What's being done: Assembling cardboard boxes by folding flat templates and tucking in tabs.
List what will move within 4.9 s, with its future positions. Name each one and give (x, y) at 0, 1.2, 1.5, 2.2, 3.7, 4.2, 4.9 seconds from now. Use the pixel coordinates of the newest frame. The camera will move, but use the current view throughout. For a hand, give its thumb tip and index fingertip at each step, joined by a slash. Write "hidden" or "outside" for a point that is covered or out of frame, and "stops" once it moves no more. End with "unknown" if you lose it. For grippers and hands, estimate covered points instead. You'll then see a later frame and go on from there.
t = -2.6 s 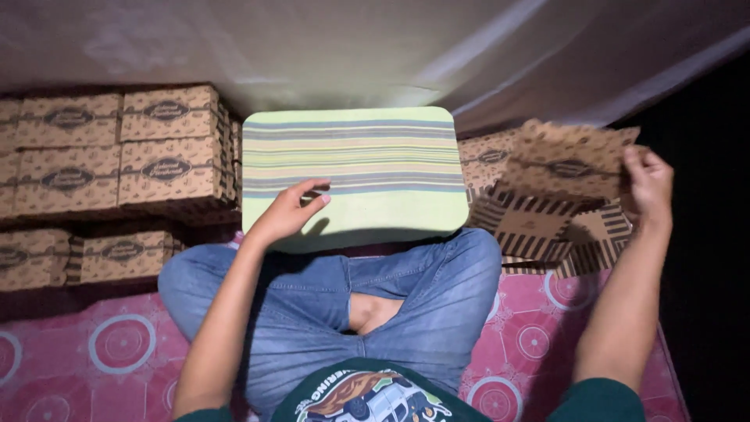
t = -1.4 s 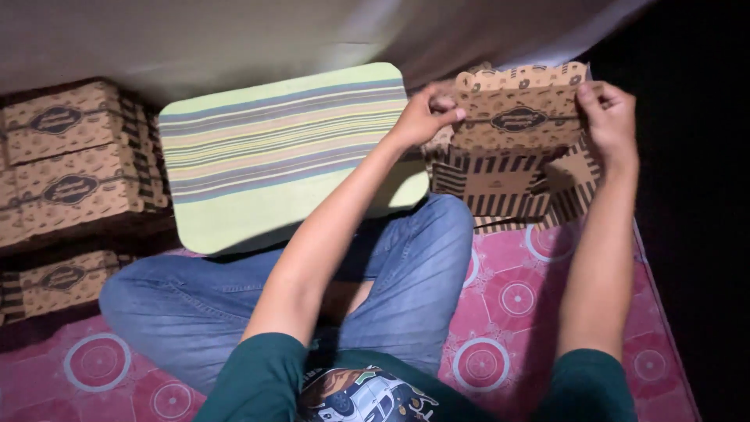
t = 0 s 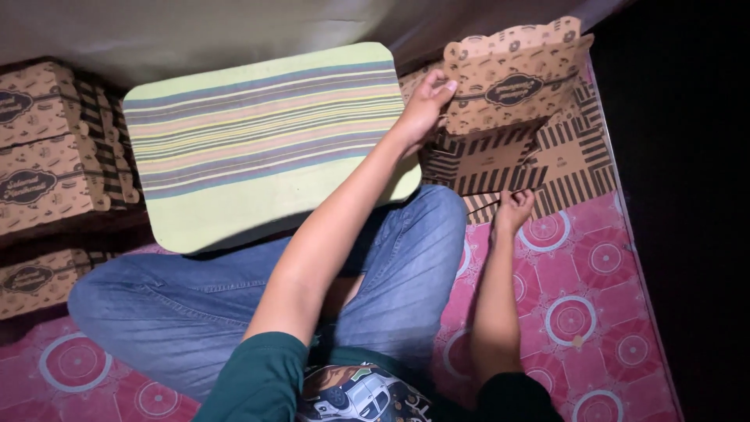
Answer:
printed brown cardboard box template: (504, 127) (486, 110) (479, 91) (280, 154) (269, 153) (276, 153) (244, 166)
left hand: (452, 83)/(455, 84) (404, 63)/(409, 60) (391, 56)/(396, 30) (127, 137)/(149, 107) (308, 124)/(285, 89) (277, 121)/(269, 88) (268, 165)/(265, 133)
right hand: (505, 192)/(526, 186) (537, 137)/(536, 129) (563, 116)/(560, 115) (417, 159)/(422, 118) (322, 172)/(341, 135) (303, 97)/(324, 61) (265, 121)/(256, 109)

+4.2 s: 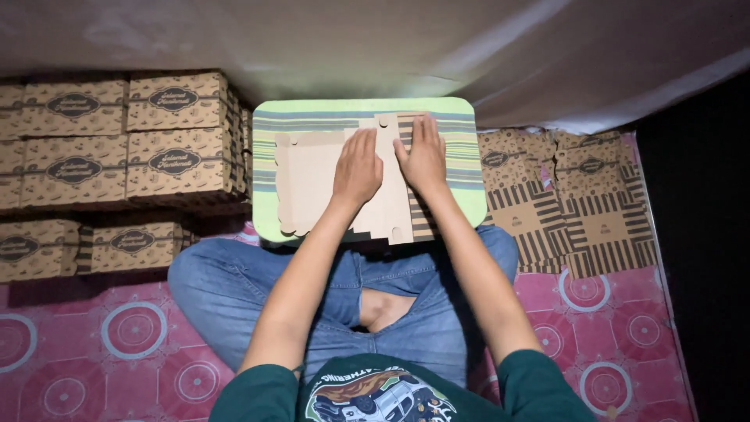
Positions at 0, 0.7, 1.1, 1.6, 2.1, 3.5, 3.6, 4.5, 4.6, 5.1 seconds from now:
printed brown cardboard box template: (361, 182) (344, 185) (338, 179) (334, 180) (331, 182) (372, 182) (372, 180) (372, 178) (374, 177) (378, 175)
left hand: (374, 156)/(374, 130) (360, 188)/(362, 163) (358, 190)/(359, 166) (342, 199)/(343, 175) (359, 194)/(361, 169) (286, 222)/(286, 208) (285, 222)/(286, 212) (295, 218)/(303, 217) (306, 225)/(311, 218) (354, 211)/(341, 214)
right hand: (394, 142)/(416, 119) (380, 152)/(370, 142) (356, 225)/(372, 192) (343, 145)/(364, 118) (331, 261)/(354, 200) (326, 220)/(326, 205) (322, 214)/(325, 197) (340, 223)/(343, 189) (351, 230)/(351, 194) (361, 219)/(368, 183)

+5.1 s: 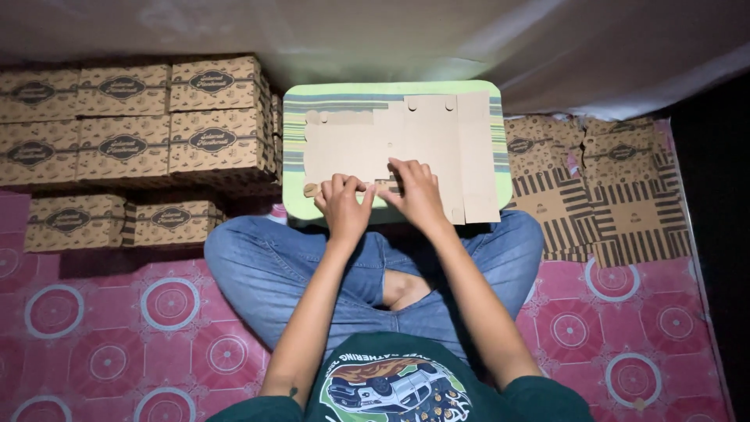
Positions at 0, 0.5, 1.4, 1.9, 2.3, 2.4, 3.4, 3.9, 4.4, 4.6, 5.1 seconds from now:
printed brown cardboard box template: (400, 154) (399, 152) (399, 148) (398, 148) (397, 146) (397, 146) (394, 154) (402, 182) (395, 170) (399, 169) (403, 152)
left hand: (375, 189)/(362, 192) (378, 198)/(380, 195) (409, 191)/(398, 188) (409, 193)/(399, 189) (410, 192)/(398, 188) (410, 192)/(398, 188) (454, 267)/(424, 225) (386, 269)/(391, 250) (331, 168)/(310, 148) (318, 169)/(291, 152) (331, 210)/(314, 184)
right hand: (382, 197)/(389, 161) (409, 195)/(417, 163) (419, 193)/(444, 151) (460, 232)/(475, 180) (466, 191)/(499, 147) (464, 191)/(497, 146) (447, 224)/(455, 222) (388, 268)/(402, 225) (426, 238)/(425, 216) (393, 246)/(391, 208) (381, 195)/(380, 172)

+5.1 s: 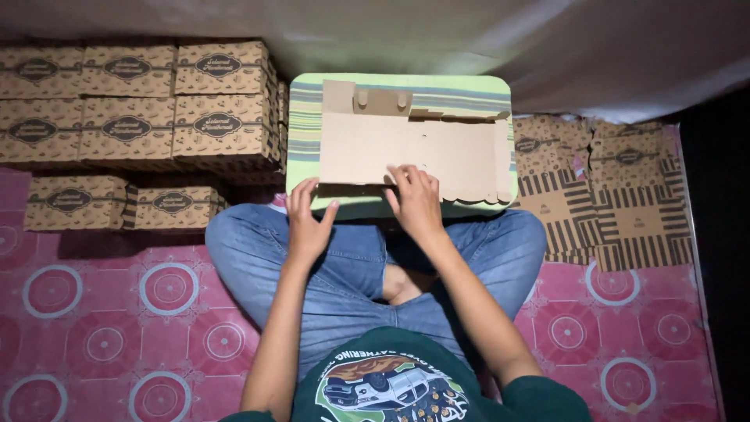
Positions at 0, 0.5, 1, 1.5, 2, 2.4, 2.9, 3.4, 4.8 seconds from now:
left hand: (337, 205)/(320, 178) (345, 190)/(334, 175) (332, 192)/(340, 178) (325, 200)/(337, 181) (401, 210)/(407, 187) (403, 211)/(413, 184) (407, 202)/(418, 184) (405, 198)/(420, 186) (428, 255)/(431, 246)
right hand: (387, 192)/(388, 168) (362, 190)/(368, 179) (383, 192)/(384, 177) (430, 208)/(429, 178) (413, 184)/(430, 155) (442, 190)/(449, 159) (445, 188)/(457, 160) (490, 189)/(501, 157) (482, 81)/(478, 73)

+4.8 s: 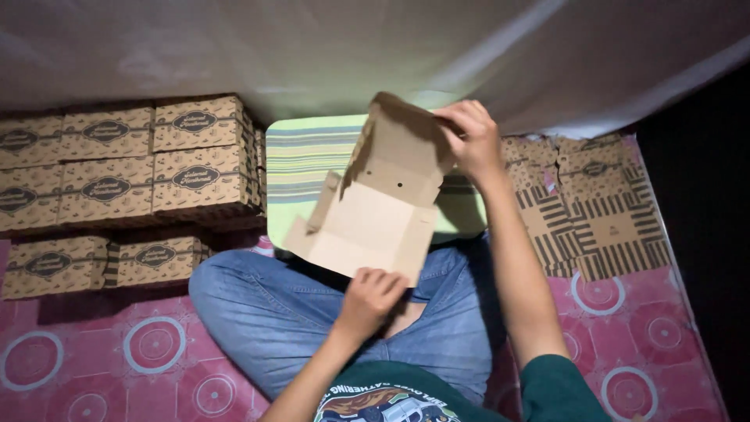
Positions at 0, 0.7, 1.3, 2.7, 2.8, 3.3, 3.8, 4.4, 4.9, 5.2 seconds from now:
left hand: (406, 290)/(408, 281) (411, 274)/(395, 236) (323, 261)/(317, 259) (339, 246)/(334, 241) (339, 245)/(332, 240) (341, 243)/(331, 233) (330, 245)/(331, 231) (338, 250)/(310, 226) (340, 252)/(331, 240) (342, 252)/(333, 241)
right hand: (438, 120)/(432, 113) (389, 146)/(382, 109) (423, 200)/(429, 179) (424, 236)/(424, 228) (424, 235)/(424, 226) (420, 235)/(430, 231) (340, 257)/(345, 251) (338, 259)/(338, 255) (341, 262)/(339, 258) (345, 261)/(345, 259)

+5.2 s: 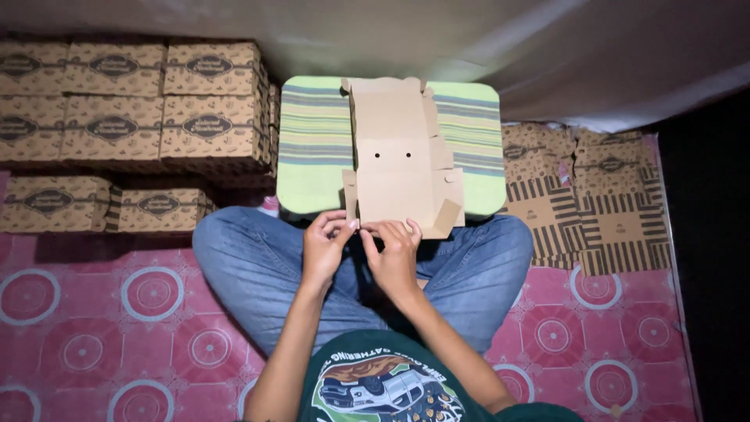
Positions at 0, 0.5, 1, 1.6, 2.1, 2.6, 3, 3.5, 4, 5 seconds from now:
printed brown cardboard box template: (394, 159) (395, 155) (391, 157) (389, 151) (389, 143) (381, 155) (382, 152) stops
left hand: (357, 223)/(348, 211) (363, 220)/(353, 207) (365, 218)/(353, 204) (351, 212)/(349, 188) (377, 197)/(370, 181) (411, 214)/(410, 210) (409, 214)/(410, 205) (411, 214)/(412, 206) (413, 216)/(412, 206) (418, 221)/(421, 206)
right hand: (361, 232)/(361, 230) (367, 226)/(366, 222) (369, 218)/(365, 209) (365, 213)/(362, 208) (451, 200)/(458, 194) (425, 214)/(432, 205) (418, 211)/(426, 201) (418, 209)/(427, 202) (417, 211)/(424, 205) (424, 211)/(419, 213)

